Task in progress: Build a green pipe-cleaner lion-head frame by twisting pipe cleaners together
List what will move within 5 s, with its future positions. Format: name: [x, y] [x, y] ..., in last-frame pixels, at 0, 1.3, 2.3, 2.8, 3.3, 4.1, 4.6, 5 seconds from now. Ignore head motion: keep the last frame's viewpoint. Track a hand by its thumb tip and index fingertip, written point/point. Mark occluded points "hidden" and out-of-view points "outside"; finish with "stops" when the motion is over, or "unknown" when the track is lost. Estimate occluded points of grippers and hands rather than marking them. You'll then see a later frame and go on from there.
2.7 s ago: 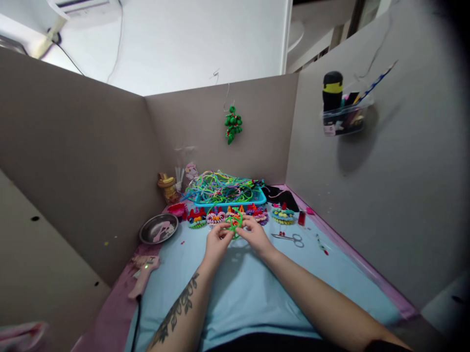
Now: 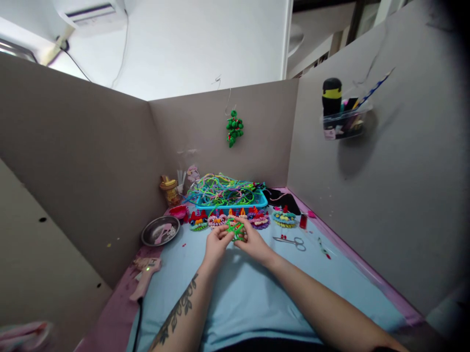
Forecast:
right hand: [237, 242]/[234, 220] [241, 238]/[236, 239] [240, 231]/[236, 230] [240, 231]/[241, 234] [240, 230]/[240, 233] [240, 230]/[236, 230] [240, 231]/[238, 233] [240, 232]/[238, 237]

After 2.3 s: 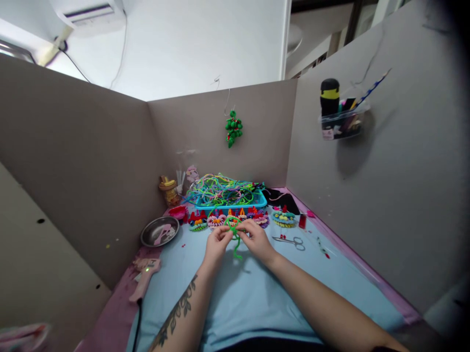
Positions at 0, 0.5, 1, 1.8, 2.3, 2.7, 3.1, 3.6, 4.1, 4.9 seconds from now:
left hand: [235, 233]/[230, 230] [236, 233]/[233, 231] [237, 234]/[233, 232] [235, 233]/[231, 232] [236, 235]/[231, 232] [236, 236]/[232, 233] [233, 233]/[228, 230] [232, 232]/[227, 230] [241, 241]/[235, 236] [234, 234]/[227, 227]
right hand: [240, 231]/[235, 230] [240, 231]/[240, 234] [239, 230]/[239, 233] [239, 230]/[235, 230] [240, 231]/[237, 233] [239, 232]/[237, 237] [239, 233]/[235, 231] [235, 235]/[235, 241] [240, 229]/[242, 234] [238, 229]/[236, 229]

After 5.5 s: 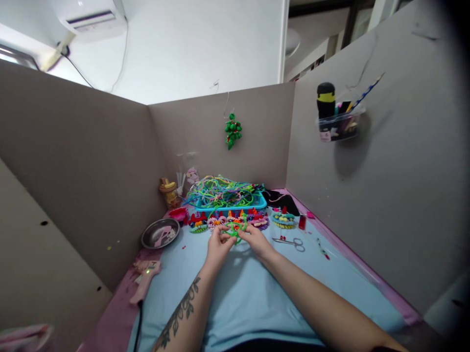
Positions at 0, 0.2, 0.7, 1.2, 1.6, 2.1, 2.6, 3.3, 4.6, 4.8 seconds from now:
right hand: [238, 230]/[238, 235] [238, 230]/[238, 233] [250, 220]/[252, 220] [251, 218]/[254, 221] [252, 217]/[252, 226] [257, 220]/[261, 225] [258, 214]/[258, 219] [249, 227]/[245, 228] [236, 244]/[235, 232] [240, 240]/[235, 230]

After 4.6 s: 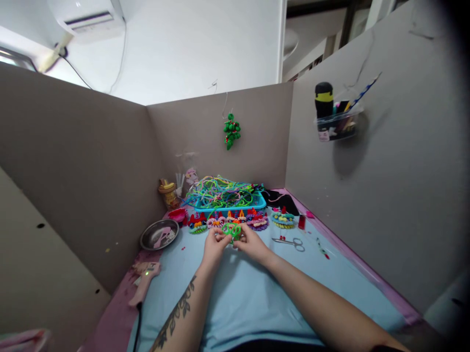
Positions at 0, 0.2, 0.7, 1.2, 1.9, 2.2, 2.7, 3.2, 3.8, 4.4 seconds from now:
right hand: [235, 244]/[234, 232] [239, 241]/[235, 230] [243, 241]/[242, 225] [245, 230]/[240, 224] [235, 243]/[236, 234] [236, 242]/[238, 232] [238, 233]/[241, 230] [238, 241]/[231, 244] [240, 233]/[236, 231] [240, 232]/[238, 236]

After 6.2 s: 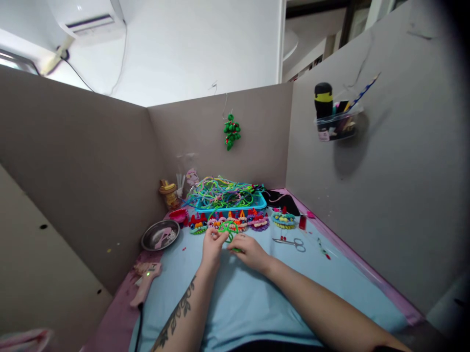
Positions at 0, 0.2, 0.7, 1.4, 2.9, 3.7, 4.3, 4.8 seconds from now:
left hand: [228, 232]/[217, 235] [233, 237]/[222, 235] [233, 235]/[222, 233] [235, 238]/[224, 234] [236, 236]/[227, 231] [235, 236]/[223, 234] stops
right hand: [232, 252]/[226, 252] [234, 242]/[231, 242] [239, 232]/[239, 226] [240, 232]/[239, 237] [238, 233]/[239, 236] [238, 233]/[238, 235] [242, 227]/[242, 230] [247, 225]/[246, 226]

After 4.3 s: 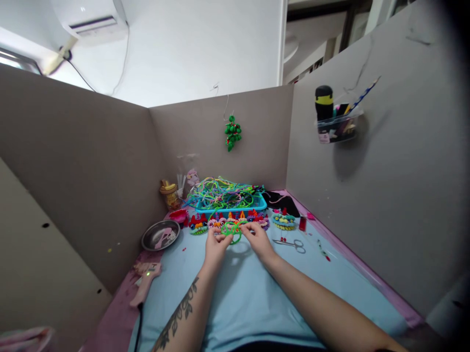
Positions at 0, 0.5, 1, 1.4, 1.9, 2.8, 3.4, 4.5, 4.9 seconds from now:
right hand: [243, 227]/[243, 231] [247, 226]/[247, 227] [245, 225]/[246, 230] [242, 231]/[243, 234] [238, 242]/[236, 234] [245, 240]/[239, 232] [239, 240]/[236, 237] stops

